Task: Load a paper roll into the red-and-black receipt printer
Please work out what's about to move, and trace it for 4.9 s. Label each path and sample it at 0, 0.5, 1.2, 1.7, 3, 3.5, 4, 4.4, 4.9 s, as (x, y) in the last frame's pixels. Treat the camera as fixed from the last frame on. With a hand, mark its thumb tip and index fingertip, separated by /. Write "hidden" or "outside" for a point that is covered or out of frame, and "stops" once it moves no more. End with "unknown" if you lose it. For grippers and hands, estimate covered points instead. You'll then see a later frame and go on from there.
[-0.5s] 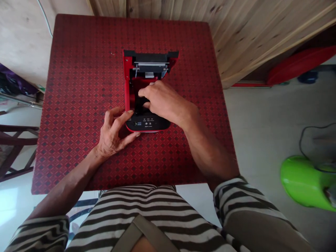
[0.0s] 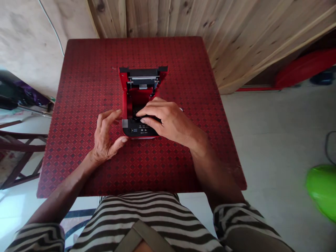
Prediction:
black paper roll with white end: (139, 112) (140, 114) hidden hidden hidden (141, 112) (139, 107) (140, 108) (148, 159)
left hand: (127, 140)/(121, 112) (135, 72)/(132, 46) (139, 141)/(141, 113) (141, 144)/(142, 113) (131, 138)/(125, 126) (132, 137)/(125, 124) (134, 139)/(131, 123) stops
right hand: (142, 119)/(135, 119) (142, 124)/(141, 129) (151, 131)/(143, 130) (151, 129)/(147, 123) (147, 138)/(160, 115) (154, 137)/(163, 114) (140, 110)/(136, 111) (141, 110)/(137, 107) (149, 164)/(144, 152)

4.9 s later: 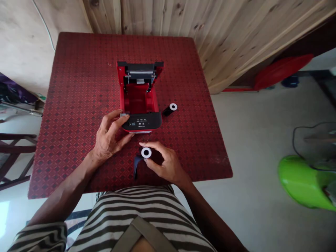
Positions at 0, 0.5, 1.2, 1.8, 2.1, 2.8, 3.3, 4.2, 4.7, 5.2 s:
black paper roll with white end: (171, 109) (171, 109) (151, 106) (136, 104) (137, 103) (137, 106) hidden hidden hidden hidden
left hand: (132, 134)/(128, 117) (131, 133)/(127, 116) (132, 134)/(129, 116) (132, 134)/(129, 117) (131, 134)/(129, 117) (129, 68)/(122, 47) (127, 112)/(136, 107) (127, 131)/(125, 114) (130, 134)/(125, 115) (130, 133)/(124, 116)
right hand: (146, 158)/(141, 146) (180, 126)/(179, 117) unknown

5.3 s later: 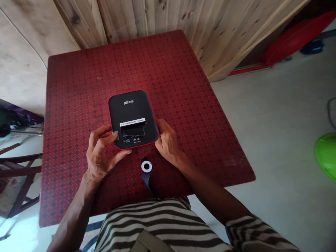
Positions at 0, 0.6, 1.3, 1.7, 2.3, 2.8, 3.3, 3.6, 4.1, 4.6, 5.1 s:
black paper roll with white end: (146, 167) (146, 167) (146, 167) (146, 167) (146, 167) (149, 168) (131, 117) (132, 119) (128, 125) (128, 123) (130, 130)
black paper roll with white end: hidden (131, 119) (127, 117) (183, 98) (175, 112) stops
left hand: (129, 150)/(117, 135) (130, 148)/(117, 135) (130, 149)/(117, 135) (130, 148)/(117, 134) (131, 149)/(117, 134) (131, 149)/(118, 134) (131, 150)/(118, 134) (131, 150)/(118, 134) (130, 150)/(118, 134) (114, 101)/(94, 70) (118, 114)/(128, 105)
right hand: (156, 129)/(148, 128) (149, 116)/(142, 115) (128, 118)/(125, 115) (179, 104)/(182, 95) (183, 135)/(184, 129) (150, 169)/(141, 163) (137, 116)/(129, 118) (136, 115)/(132, 117) (132, 126)/(122, 122) (135, 130)/(132, 132) (141, 140)/(137, 141)

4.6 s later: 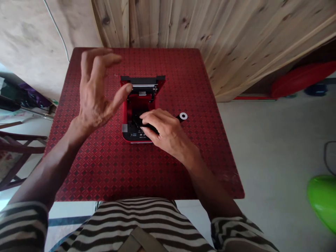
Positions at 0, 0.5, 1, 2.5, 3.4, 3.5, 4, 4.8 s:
black paper roll with white end: (139, 118) (140, 124) hidden hidden (138, 116) (138, 114) (139, 112) (149, 159)
left hand: (134, 93)/(124, 63) (135, 106)/(143, 101) (135, 131)/(142, 120) (129, 142)/(128, 128) (132, 143)/(126, 123) stops
right hand: (143, 125)/(141, 126) (147, 134)/(144, 135) (148, 137)/(144, 135) (166, 134)/(154, 126) (143, 113)/(140, 115) (141, 113)/(138, 114) (141, 113)/(138, 110) (150, 164)/(144, 155)

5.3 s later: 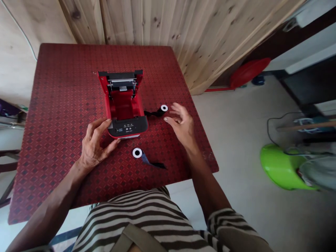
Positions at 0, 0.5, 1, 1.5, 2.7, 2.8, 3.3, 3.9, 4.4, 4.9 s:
black paper roll with white end: (163, 109) (204, 116) (124, 111) (123, 112) hidden hidden hidden hidden hidden (126, 110)
left hand: (119, 140)/(110, 120) (120, 140)/(111, 120) (120, 140)/(112, 121) (120, 141)/(112, 121) (115, 122)/(122, 111) (118, 128)/(122, 113) (124, 142)/(124, 113) (121, 139)/(112, 123) stops
right hand: (165, 118)/(170, 106) (178, 124)/(181, 108) (130, 110)/(123, 112) (128, 110)/(120, 111) (132, 127)/(126, 127) (133, 127)/(127, 127) (133, 128)/(127, 126) (145, 125)/(140, 125) stops

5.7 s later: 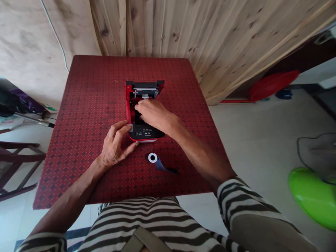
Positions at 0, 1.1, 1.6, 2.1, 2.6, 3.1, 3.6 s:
black paper roll with white end: (152, 158) (152, 158) (152, 158) (163, 147) (142, 115) (142, 119) (143, 118)
black paper roll with white end: (140, 114) (184, 124) stops
right hand: (143, 112)/(138, 115) (177, 130)/(184, 123) (158, 155)/(150, 148) (164, 153)/(159, 143) (148, 117)/(144, 118) (147, 117)/(144, 117) (146, 131)/(139, 125)

